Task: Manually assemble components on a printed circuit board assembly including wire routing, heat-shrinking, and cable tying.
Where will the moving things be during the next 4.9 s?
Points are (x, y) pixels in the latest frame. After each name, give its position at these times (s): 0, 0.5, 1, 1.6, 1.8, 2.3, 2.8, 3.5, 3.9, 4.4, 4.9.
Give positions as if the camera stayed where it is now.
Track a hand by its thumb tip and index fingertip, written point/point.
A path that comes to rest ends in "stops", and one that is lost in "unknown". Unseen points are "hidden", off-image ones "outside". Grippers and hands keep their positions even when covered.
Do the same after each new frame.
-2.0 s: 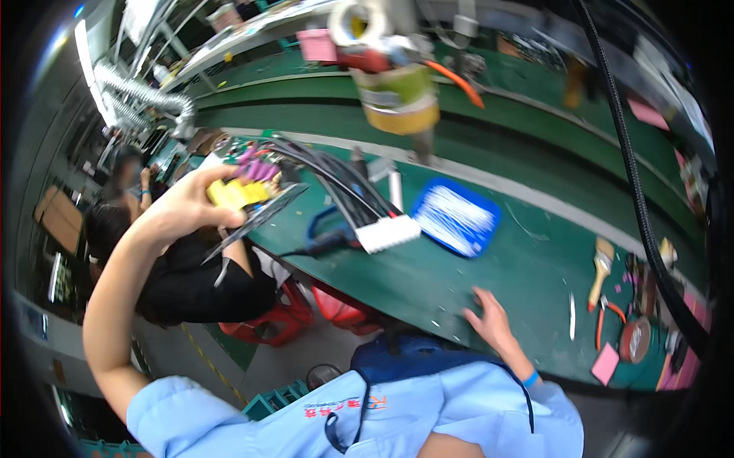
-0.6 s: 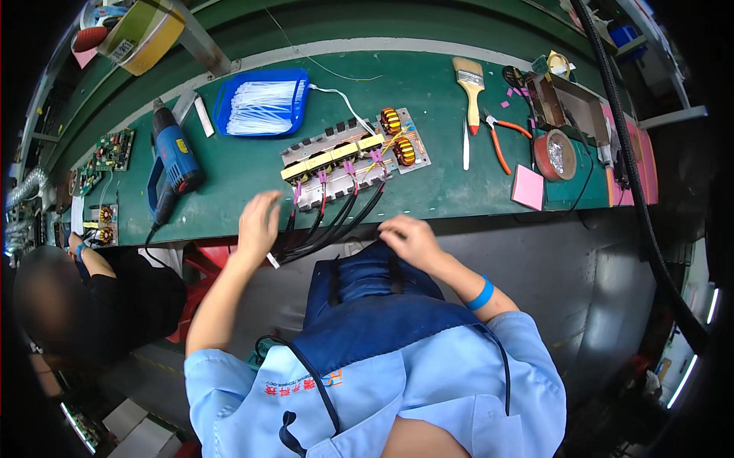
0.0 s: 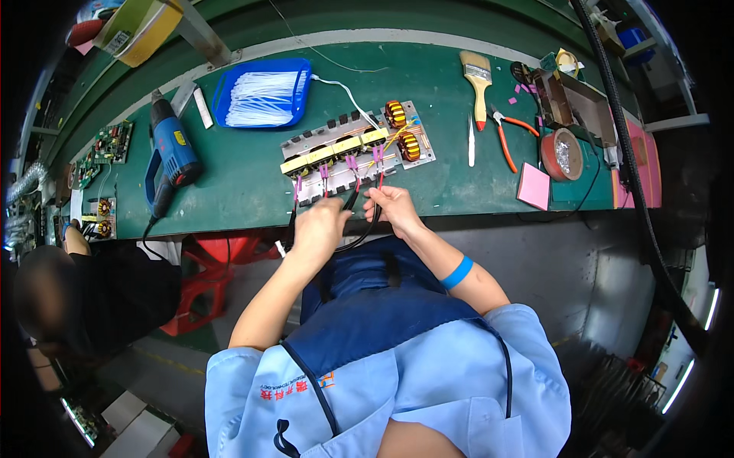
left hand: (348, 212)/(340, 207) (366, 151)/(373, 160) (368, 175)/(364, 176) (375, 191)/(370, 170) (376, 187)/(370, 165) (372, 185)/(364, 173) (354, 200)/(347, 199) (358, 203)/(354, 201) (359, 201)/(351, 190) (360, 199)/(358, 199) (366, 198)/(363, 197)
right hand: (370, 190)/(364, 195) (368, 196)/(358, 203) (385, 195)/(383, 186) (385, 173)/(376, 167) (386, 171)/(379, 161) (386, 185)/(381, 166) (369, 168)/(359, 156) (368, 176)/(357, 167) (369, 176)/(359, 167) (365, 168)/(362, 166) (359, 167)/(364, 175)

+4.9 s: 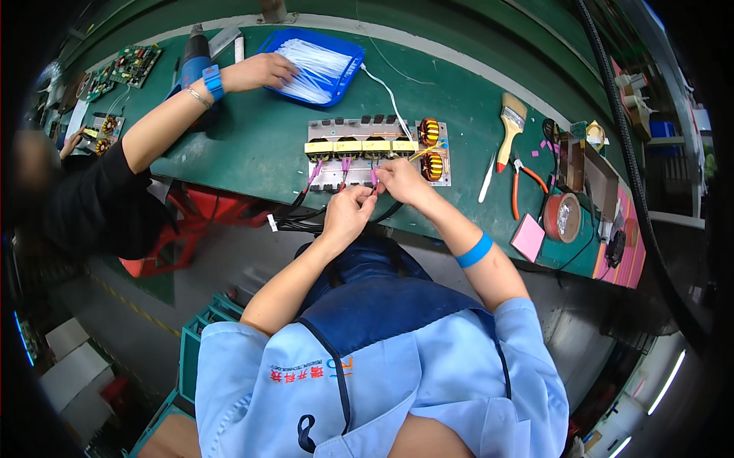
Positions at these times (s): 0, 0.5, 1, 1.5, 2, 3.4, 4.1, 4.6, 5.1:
left hand: (374, 199)/(371, 197) (370, 199)/(367, 196) (371, 198)/(368, 196) (381, 195)/(375, 161) (374, 194)/(374, 171) (400, 210)/(388, 212) (358, 222)/(355, 210) (350, 193)/(353, 204) (354, 195)/(359, 201)
right hand: (377, 168)/(378, 176) (375, 171)/(380, 179) (378, 171)/(381, 180) (416, 164)/(409, 168) (404, 164)/(402, 177) (399, 163)/(394, 174) (399, 176)/(395, 172) (354, 153)/(350, 167) (350, 171)/(354, 183)

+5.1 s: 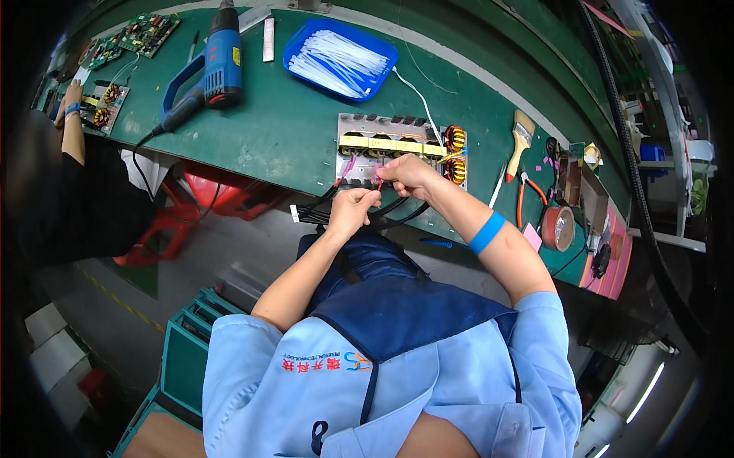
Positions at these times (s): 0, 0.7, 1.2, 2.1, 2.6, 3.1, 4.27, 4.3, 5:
left hand: (377, 192)/(380, 199) (386, 194)/(376, 200) (382, 194)/(376, 200) (381, 193)/(376, 200) (380, 193)/(375, 190) (379, 175)/(379, 177) (342, 183)/(337, 175) (344, 183)/(339, 177) (354, 191)/(350, 194)
right hand: (375, 168)/(379, 180) (377, 159)/(376, 166) (379, 164)/(382, 170) (377, 165)/(384, 171) (377, 170)/(378, 175) (384, 175)/(382, 181) (365, 162)/(360, 159) (362, 162)/(358, 159) (360, 168)/(360, 175)

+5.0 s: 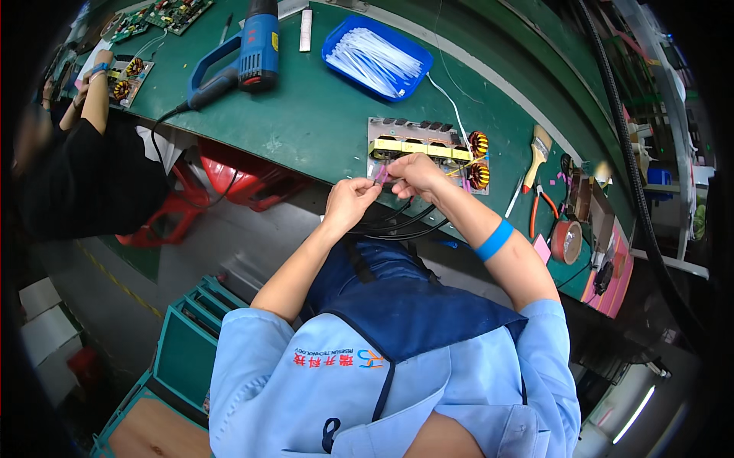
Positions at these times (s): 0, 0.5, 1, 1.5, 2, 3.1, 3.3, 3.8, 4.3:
blue heat gun: (257, 50) (257, 50) (257, 50) (257, 50) (257, 50) (257, 50) (257, 50) (264, 22) (256, 45)
left hand: (378, 188)/(374, 191) (379, 188)/(375, 190) (380, 189)/(376, 187) (379, 191)/(374, 185) (379, 189)/(372, 190) (273, 76)/(273, 63) (351, 79)/(350, 76) (358, 67)/(358, 71) (235, 79)/(236, 65)
right hand: (387, 166)/(385, 174) (387, 161)/(386, 167) (382, 161)/(381, 168) (387, 158)/(385, 166) (436, 185)/(430, 177) (470, 246)/(467, 241) (464, 249)/(462, 244) (457, 250)/(455, 244) (444, 256)/(442, 250)

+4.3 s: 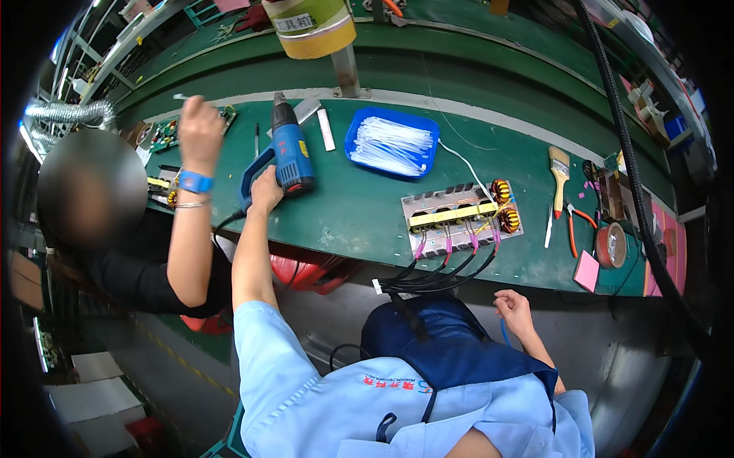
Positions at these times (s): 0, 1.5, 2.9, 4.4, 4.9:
blue heat gun: (289, 155) (639, 328) (576, 295) (582, 301) (571, 305)
left hand: (279, 183)/(276, 170) (476, 281)/(471, 265) (475, 283)/(470, 282) (459, 270)/(456, 263) (458, 280)/(456, 275)
right hand: (498, 301)/(495, 296) (605, 348)/(610, 320) (585, 307)/(577, 290) (587, 312)/(579, 293) (576, 321)/(568, 300)

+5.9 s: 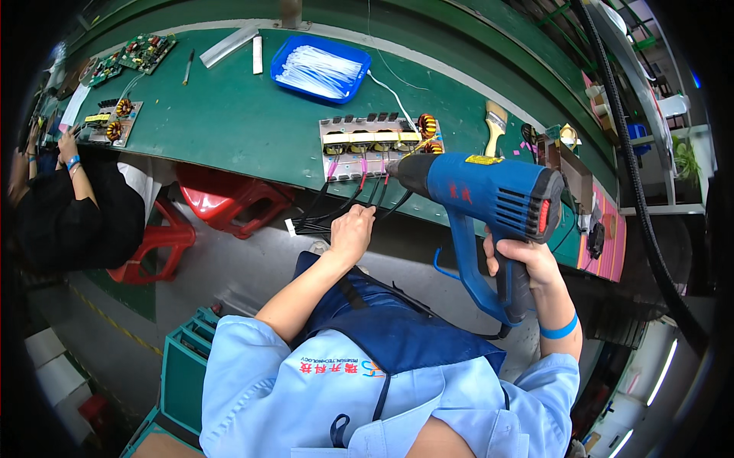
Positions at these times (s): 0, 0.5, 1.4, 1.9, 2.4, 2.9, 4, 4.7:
blue heat gun: (490, 200) (492, 205) (477, 202) (465, 206) (465, 209) (468, 206) (476, 197) (453, 205)
left hand: (373, 219)/(373, 209) (371, 219)/(372, 211) (349, 206)/(344, 203) (352, 211)/(344, 209) (349, 212)/(343, 212) (349, 212)/(345, 212) (339, 218)/(331, 208) (323, 202)/(319, 196)
right hand: (499, 247)/(488, 227) (502, 258)/(492, 236) (490, 256)/(477, 231) (478, 261)/(469, 238) (477, 265)/(470, 240) (478, 262)/(471, 236) (485, 253)/(476, 228) (466, 267)/(456, 237)

